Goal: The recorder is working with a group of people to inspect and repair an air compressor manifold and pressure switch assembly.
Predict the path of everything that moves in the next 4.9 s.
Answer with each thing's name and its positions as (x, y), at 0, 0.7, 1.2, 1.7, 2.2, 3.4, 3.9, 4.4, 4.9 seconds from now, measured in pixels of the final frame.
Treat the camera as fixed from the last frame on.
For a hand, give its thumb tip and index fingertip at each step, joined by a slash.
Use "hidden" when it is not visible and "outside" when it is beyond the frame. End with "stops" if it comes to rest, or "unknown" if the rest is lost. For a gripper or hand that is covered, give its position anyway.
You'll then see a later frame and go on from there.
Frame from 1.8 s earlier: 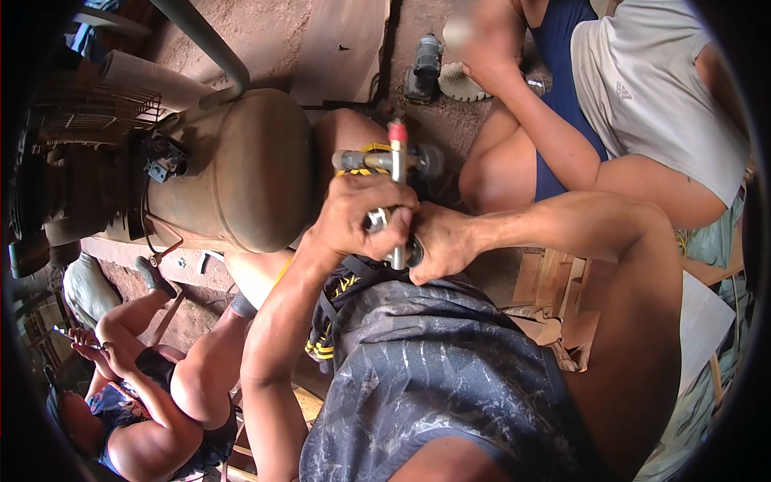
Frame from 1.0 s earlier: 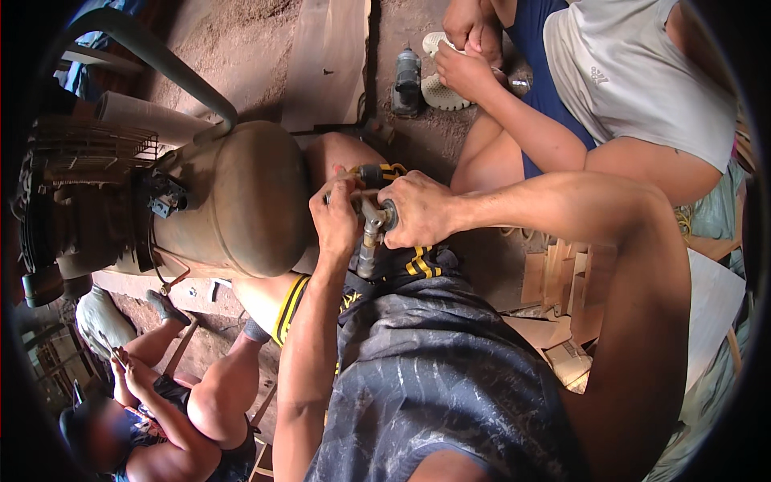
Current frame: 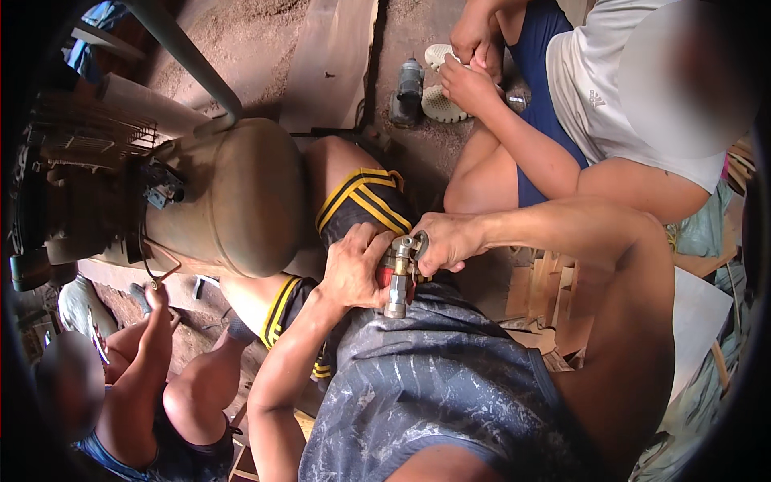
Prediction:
metal air manifold with two gauges and red valves: (401, 259) (394, 240) (395, 261) (403, 253) (398, 246) (377, 219) (379, 223) (357, 195) (338, 199)
left hand: (403, 282)/(395, 236) (414, 267)/(401, 209) (410, 307)/(410, 229) (420, 294)/(412, 217) (420, 291)/(385, 207) (383, 259)/(324, 194) (384, 250)/(357, 197) (347, 207)/(344, 180) (316, 190)/(340, 187)
right hand: (425, 277)/(423, 274) (413, 248)/(417, 246) (423, 281)/(421, 284) (423, 266)/(423, 258) (424, 263)/(430, 249) (424, 249)/(406, 220) (427, 248)/(400, 222) (405, 234)/(384, 210) (379, 208)/(378, 190)

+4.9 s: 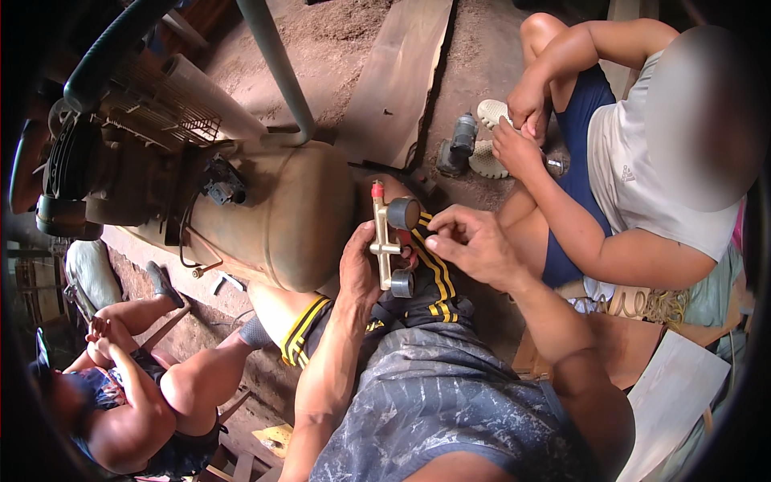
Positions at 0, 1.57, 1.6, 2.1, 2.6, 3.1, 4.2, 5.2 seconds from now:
metal air manifold with two gauges and red valves: (388, 235) (396, 237) (396, 237) (402, 239) (404, 240) (402, 239) (388, 230) (310, 222)
left hand: (370, 222)/(391, 224) (367, 237)/(376, 223) (368, 239)/(377, 223) (371, 239)/(380, 225) (373, 242)/(381, 229) (372, 244)/(382, 230) (365, 231)/(373, 223) (279, 202)/(302, 193)
right hand: (427, 250)/(427, 234) (411, 271)/(398, 241) (410, 270)/(397, 240) (411, 272)/(399, 242) (408, 276)/(400, 243) (406, 275)/(398, 242) (327, 402)/(265, 392) (409, 305)/(401, 289)

